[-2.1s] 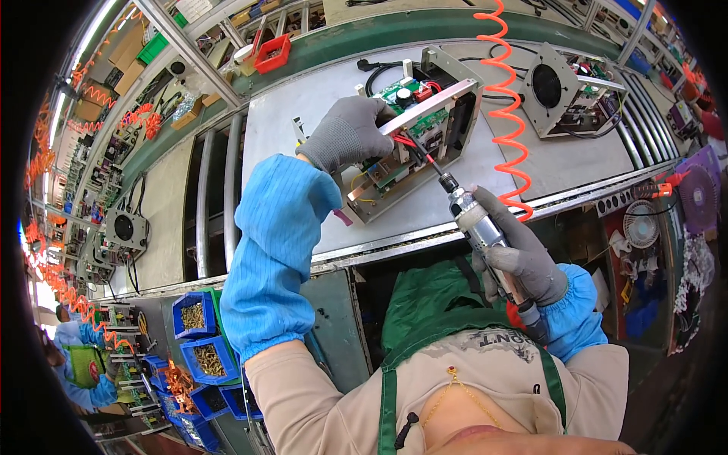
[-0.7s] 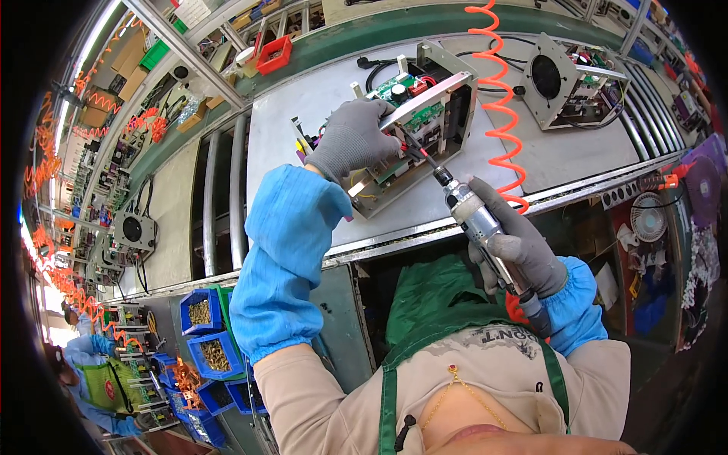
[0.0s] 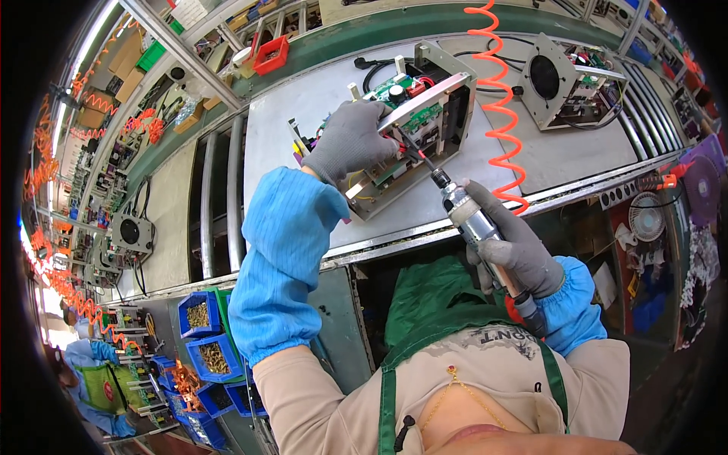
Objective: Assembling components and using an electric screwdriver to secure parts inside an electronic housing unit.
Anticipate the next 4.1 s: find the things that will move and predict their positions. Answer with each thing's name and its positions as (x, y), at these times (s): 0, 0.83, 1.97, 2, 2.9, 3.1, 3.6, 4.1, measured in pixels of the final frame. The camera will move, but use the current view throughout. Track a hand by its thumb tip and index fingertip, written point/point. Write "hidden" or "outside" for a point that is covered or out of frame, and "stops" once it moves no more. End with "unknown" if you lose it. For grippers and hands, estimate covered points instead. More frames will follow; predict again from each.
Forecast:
open electronic housing unit with circuit board: (398, 127) (405, 116) (382, 113) (384, 109) (401, 128) (387, 133) (394, 115) (394, 115)
silver power screwdriver: (478, 227) (585, 213) (577, 197) (577, 197) (577, 197) (577, 197) (571, 203) (572, 207)
left hand: (391, 146)/(381, 120) (387, 145)/(380, 109) (303, 157)/(302, 152) (318, 163)/(314, 157) (326, 127)/(322, 124) (321, 168)/(313, 167) (347, 196)/(336, 188) (432, 216)/(430, 205)
right hand: (487, 256)/(465, 189) (576, 226)/(577, 220) (434, 56)/(438, 49) (429, 50)/(430, 45) (440, 238)/(471, 178) (459, 189)/(476, 136) (561, 219)/(561, 201) (583, 216)/(582, 194)

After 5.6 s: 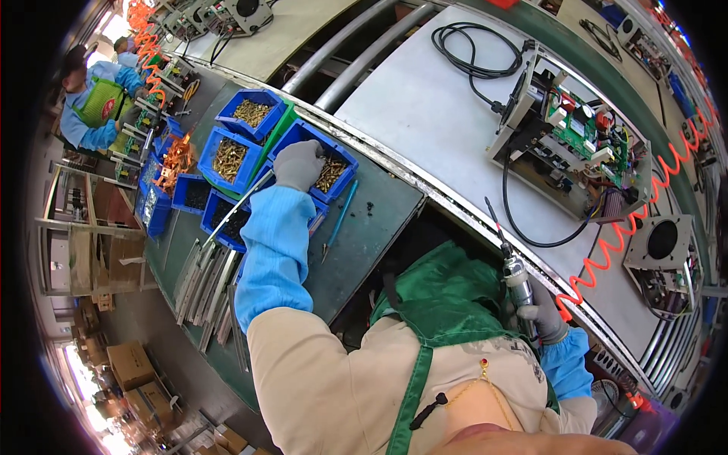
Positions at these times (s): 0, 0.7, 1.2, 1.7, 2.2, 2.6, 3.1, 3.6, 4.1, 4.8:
silver power screwdriver: (520, 290) (534, 290) (521, 293) (509, 296) (579, 294) (618, 327) (629, 330) (635, 337) (641, 337) (644, 328)
flat metal support bar: (237, 209) (237, 209) (237, 209) (235, 209) (225, 137) (426, 137) (427, 111) (502, 98) (586, 148) (587, 139)
left hand: (319, 161)/(317, 153) (460, 188)/(471, 187) (469, 191)/(468, 199) (241, 212)/(236, 196) (235, 176)/(229, 165) (427, 142)/(433, 118) (426, 117)/(418, 95) (495, 109)/(505, 90) (584, 152)/(606, 158) (586, 143)/(604, 145)
right hand: (522, 315)/(511, 282) (507, 326)/(515, 261) (509, 327)/(512, 260) (525, 309)/(529, 246) (554, 323)/(573, 258) (587, 347)/(606, 296) (600, 352)/(613, 296) (601, 358)/(619, 311) (602, 363)/(620, 314) (597, 363)/(616, 304)

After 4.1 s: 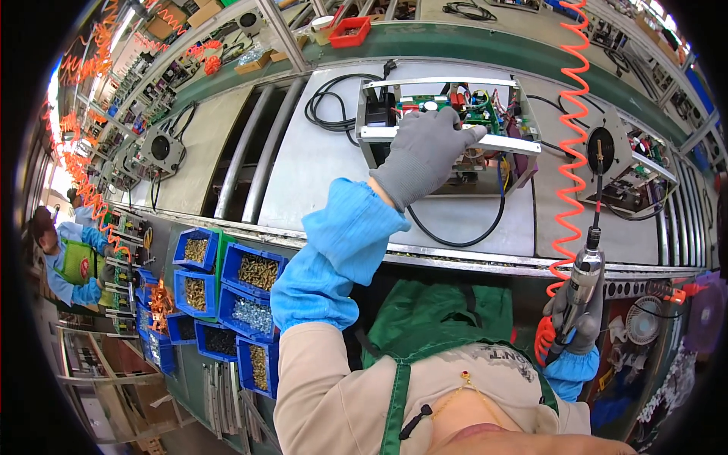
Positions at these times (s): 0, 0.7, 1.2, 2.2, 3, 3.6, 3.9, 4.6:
silver power screwdriver: (582, 282) (569, 278) (545, 284) (516, 279) (537, 251) (539, 241) (526, 253) (522, 255)
left hand: (450, 142)/(477, 130) (448, 132)/(468, 120) (452, 125)/(468, 112) (460, 125)/(477, 114) (395, 156)/(380, 138) (244, 307)/(238, 306) (250, 307)/(245, 306) (328, 171)/(334, 158)
right hand: (584, 315)/(586, 254) (574, 320)/(578, 247) (547, 319)/(554, 244) (542, 261)/(511, 235) (552, 266)/(546, 208) (551, 259)/(546, 212) (542, 265)/(538, 213) (531, 277)/(524, 223)

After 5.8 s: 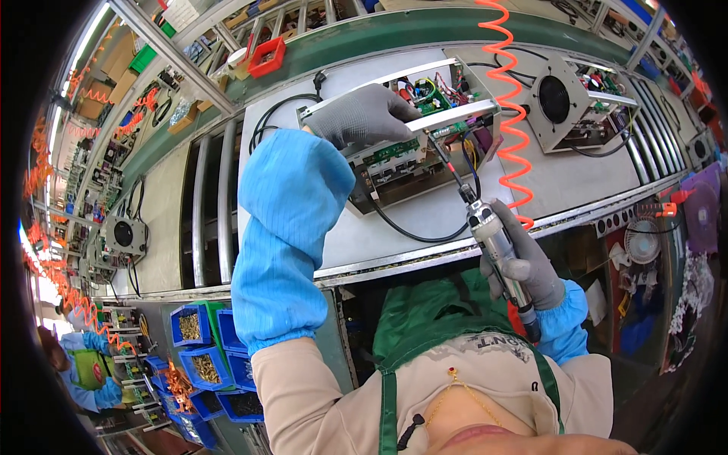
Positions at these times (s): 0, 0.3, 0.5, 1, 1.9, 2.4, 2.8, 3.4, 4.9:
silver power screwdriver: (496, 245) (493, 253) (487, 258) (485, 258) (456, 270) (453, 287) (456, 289) (453, 291) (455, 261)
left hand: (409, 133)/(416, 120) (417, 135)/(415, 117) (417, 135)/(415, 118) (414, 139)/(418, 88) (268, 317)/(261, 315) (298, 274)/(291, 266) (341, 232)/(356, 218) (346, 231)/(362, 236) (247, 356)/(243, 355)
right hand: (508, 267)/(492, 205) (510, 278)/(491, 210) (488, 285)/(479, 213) (481, 279)/(477, 210) (475, 292)/(453, 230) (480, 322)/(444, 253) (473, 327)/(438, 260) (475, 327)/(435, 266) (469, 299)/(447, 220)

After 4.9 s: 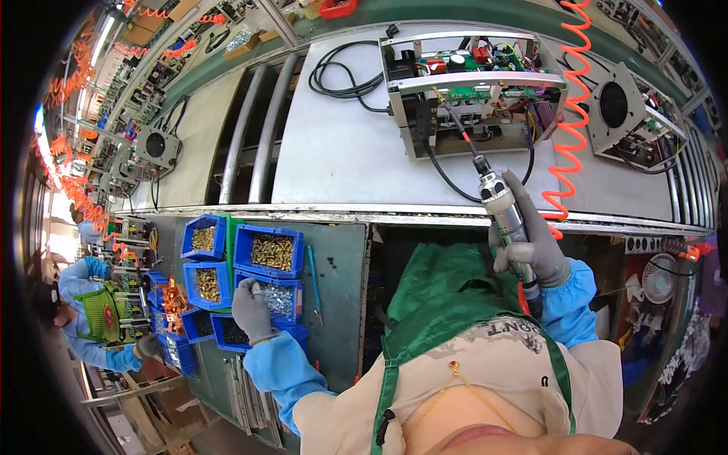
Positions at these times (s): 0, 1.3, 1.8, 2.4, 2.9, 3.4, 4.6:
silver power screwdriver: (504, 216) (478, 218) (487, 212) (485, 212) (471, 216) (478, 217) (500, 231)
left hand: (256, 282)/(252, 280) (418, 44)/(423, 56) (422, 78)/(436, 71) (415, 86)/(429, 75) (419, 89)/(434, 69) (396, 29)/(405, 80) (473, 251)/(475, 218)
right hand: (511, 256)/(503, 176) (476, 228)/(480, 163) (484, 243)/(487, 173) (484, 243)/(481, 175) (469, 241)/(474, 166) (473, 239)/(477, 163) (523, 275)/(523, 239)

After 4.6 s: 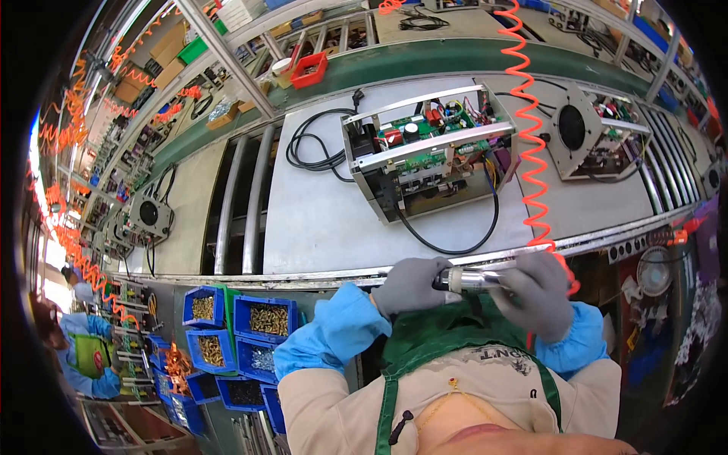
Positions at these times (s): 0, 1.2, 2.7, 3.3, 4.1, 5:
silver power screwdriver: (472, 280) (504, 206) (603, 165) (569, 173) (558, 172) (602, 167)
left hand: (450, 301)/(450, 270) (304, 346)/(299, 342) (473, 192)/(483, 196) (428, 237)/(430, 230) (331, 288)/(326, 281) (481, 200)/(486, 199)
right hand: (499, 316)/(491, 284) (479, 238)/(466, 193) (621, 163)/(611, 111) (586, 167)/(573, 122) (566, 165)/(548, 121) (623, 164)/(613, 111)

